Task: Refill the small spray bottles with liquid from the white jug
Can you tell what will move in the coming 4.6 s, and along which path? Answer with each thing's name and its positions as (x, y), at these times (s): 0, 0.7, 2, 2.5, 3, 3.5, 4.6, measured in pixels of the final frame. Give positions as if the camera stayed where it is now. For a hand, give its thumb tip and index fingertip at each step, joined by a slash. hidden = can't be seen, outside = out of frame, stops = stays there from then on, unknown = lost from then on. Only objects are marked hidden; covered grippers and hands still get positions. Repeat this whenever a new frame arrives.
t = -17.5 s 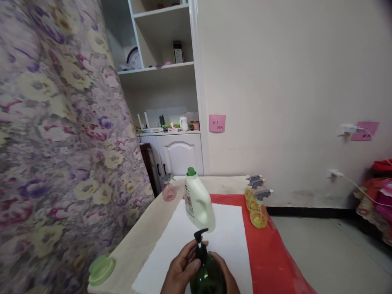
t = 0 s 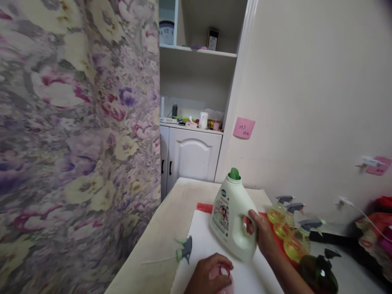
pink translucent spray bottle: (220, 281) outside outside outside outside stops
white jug with green spout: (234, 218) (287, 285) outside (289, 292) (291, 293) (292, 291) (294, 289)
right hand: (250, 211)/(253, 232) (302, 283)/outside outside outside/(306, 292) outside/(308, 292) outside/(307, 288) outside/(309, 286)

